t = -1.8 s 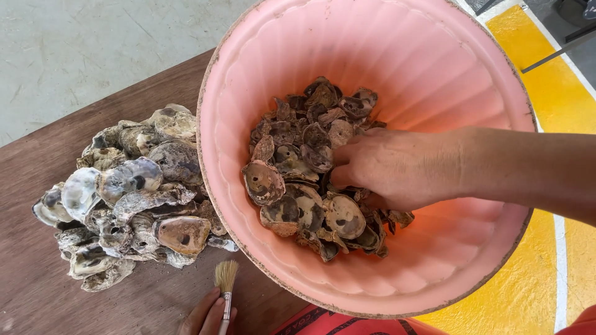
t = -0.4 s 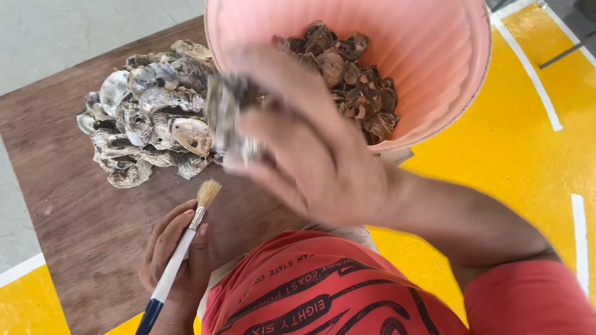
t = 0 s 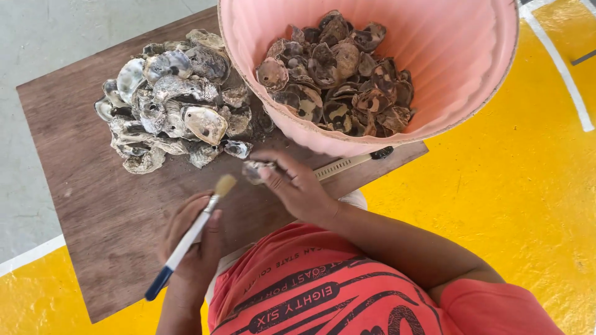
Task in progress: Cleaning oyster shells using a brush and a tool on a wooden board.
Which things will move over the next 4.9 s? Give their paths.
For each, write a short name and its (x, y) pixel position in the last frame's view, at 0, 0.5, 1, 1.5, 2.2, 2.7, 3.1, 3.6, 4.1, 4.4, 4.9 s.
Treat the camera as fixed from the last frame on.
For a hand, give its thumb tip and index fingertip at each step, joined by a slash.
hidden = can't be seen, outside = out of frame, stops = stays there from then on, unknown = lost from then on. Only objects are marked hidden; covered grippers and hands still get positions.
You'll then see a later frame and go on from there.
paintbrush with white and blue handle: (189, 238) (220, 213) (230, 220) (246, 221) (245, 227) (237, 216) (229, 218) (230, 226) (203, 225) (201, 228) (213, 226)
left hand: (213, 209)/(203, 198) (236, 194)/(230, 182) (248, 202)/(241, 186) (253, 205)/(255, 186) (251, 212)/(252, 192) (233, 218)/(245, 191) (231, 212)/(237, 188) (242, 204)/(237, 185) (223, 203)/(214, 189) (228, 206)/(220, 192) (235, 203)/(227, 188)
right hand: (260, 177)/(251, 162) (282, 157)/(259, 158) (282, 158)/(262, 159) (282, 154)/(264, 162) (282, 156)/(266, 164) (280, 161)/(263, 165) (280, 162)/(262, 166) (281, 160)/(265, 166) (277, 169)/(262, 162) (268, 187)/(261, 164) (267, 185)/(257, 163)

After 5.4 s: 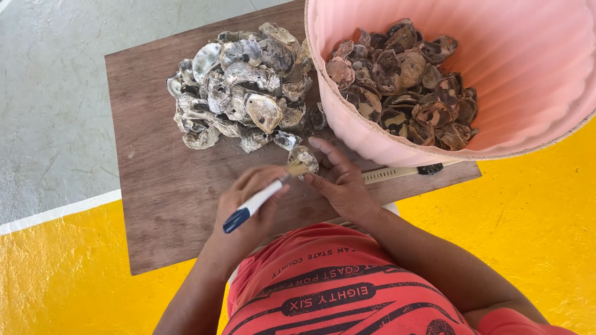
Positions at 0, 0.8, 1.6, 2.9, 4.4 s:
paintbrush with white and blue handle: (264, 196) (254, 174) (260, 173) (217, 193) (251, 208)
round pale oyster shell: (303, 160) (297, 168) (299, 169) (293, 157) (278, 140)
left hand: (284, 186)/(281, 173) (282, 175)/(278, 166) (285, 172)/(279, 163) (247, 180)/(241, 173) (268, 193)/(260, 177)
right hand: (305, 178)/(305, 145) (302, 186)/(300, 154) (300, 188)/(301, 153) (297, 177)/(297, 144) (401, 50)/(384, 26)

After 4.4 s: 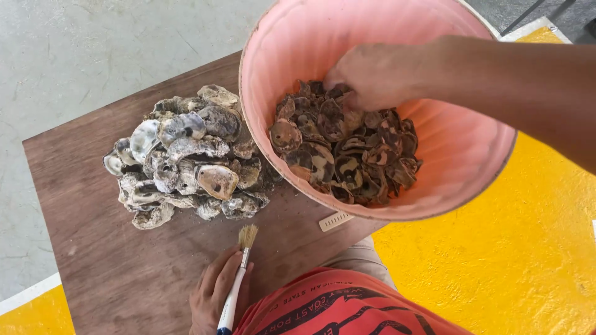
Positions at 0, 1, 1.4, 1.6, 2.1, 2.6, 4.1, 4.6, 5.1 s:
paintbrush with white and blue handle: (235, 287) (218, 307) (243, 316) (258, 281) (256, 270) (262, 279) (264, 272) (273, 289) (287, 286)
dark oval oyster shell: hidden hidden (274, 225) (277, 223) (282, 218) (282, 219) (282, 217) (284, 218) (279, 218)
left hand: (249, 264)/(238, 253) (242, 269)/(233, 260) (266, 281)/(256, 270) (273, 257)/(267, 246) (263, 257)/(265, 237) (264, 266)/(263, 242) (264, 262)/(263, 240) (272, 265)/(270, 248) (282, 270)/(282, 250)
right hand: (349, 110)/(329, 88) (251, 267)/(234, 254) (285, 216)/(268, 213) (290, 209)/(271, 211) (294, 204)/(277, 205) stops

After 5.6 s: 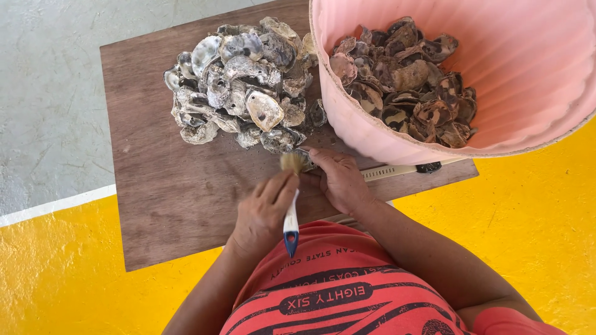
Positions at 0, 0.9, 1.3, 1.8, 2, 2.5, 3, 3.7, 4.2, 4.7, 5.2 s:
paintbrush with white and blue handle: (291, 207) (283, 204) (281, 203) (282, 217) (281, 199) (275, 206) (280, 222) (279, 208) (289, 222) (298, 223) (306, 218)
left hand: (293, 197)/(295, 178) (286, 196)/(287, 172) (284, 194)/(287, 172) (283, 201)/(287, 176) (283, 196)/(285, 174) (277, 199)/(279, 173) (285, 201)/(288, 179) (278, 203)/(281, 177) (286, 210)/(288, 182) (294, 206)/(295, 181) (300, 208)/(304, 182)

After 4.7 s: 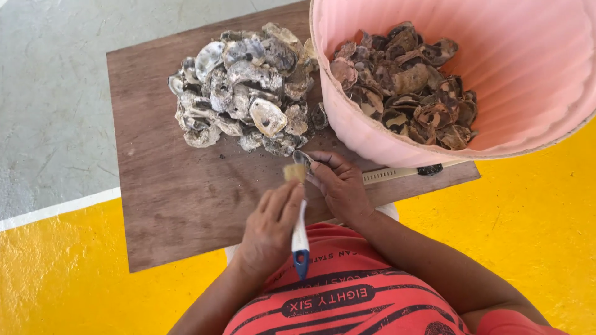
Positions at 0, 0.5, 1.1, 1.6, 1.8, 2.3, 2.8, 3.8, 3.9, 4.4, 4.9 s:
paintbrush with white and blue handle: (300, 223) (308, 219) (285, 226) (277, 214) (256, 201) (262, 204) (254, 196) (246, 181) (239, 188) (238, 190) (243, 187)
left hand: (296, 206)/(297, 181) (302, 208)/(307, 182) (290, 210)/(289, 186) (297, 202)/(295, 190) (281, 187)/(276, 177) (287, 190)/(283, 180) (280, 185)/(277, 174) (274, 180)/(269, 168) (267, 179)/(263, 169) (268, 180)/(264, 168) (274, 175)/(270, 165)
right hand: (318, 166)/(310, 158) (317, 164)/(308, 157) (324, 157)/(313, 152) (318, 162)/(302, 167) (319, 161)/(305, 163) (319, 161)/(307, 164) (317, 162)/(305, 164) (313, 167)/(298, 166) (313, 165)/(298, 166) (317, 162)/(302, 161) (311, 172)/(301, 156)

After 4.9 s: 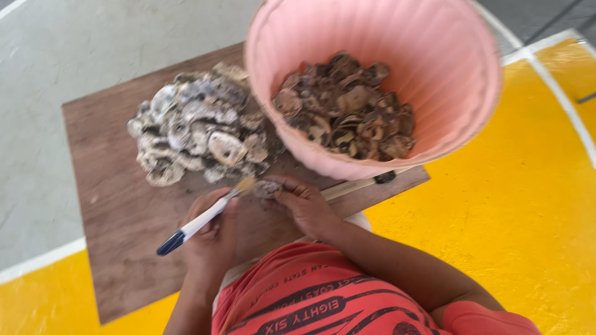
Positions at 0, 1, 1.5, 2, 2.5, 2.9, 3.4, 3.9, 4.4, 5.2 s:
paintbrush with white and blue handle: (207, 217) (229, 219) (214, 210) (194, 235) (202, 238) (199, 241) (198, 234) (200, 237) (207, 243) (229, 221)
dark oval oyster shell: (267, 189) (271, 187) (268, 191) (245, 143) stops
small white oyster shell with hole: hidden hidden hidden hidden hidden hidden hidden (332, 62) (301, 69) (270, 194)
left hand: (236, 201)/(231, 192) (245, 208)/(240, 199) (234, 204)/(229, 197) (211, 216)/(203, 209) (218, 218)/(210, 210) (218, 217)/(209, 209) (218, 215)/(208, 205) (220, 215)/(210, 206) (227, 222)/(218, 212) (245, 211)/(240, 202)
right hand: (276, 193)/(265, 179) (278, 189)/(268, 176) (272, 198)/(261, 186) (245, 168)/(237, 142) (300, 165)/(290, 127) (344, 86)/(329, 71) (335, 80)/(320, 72) (344, 72)/(331, 64) (315, 81)/(287, 50) (274, 206)/(262, 184)

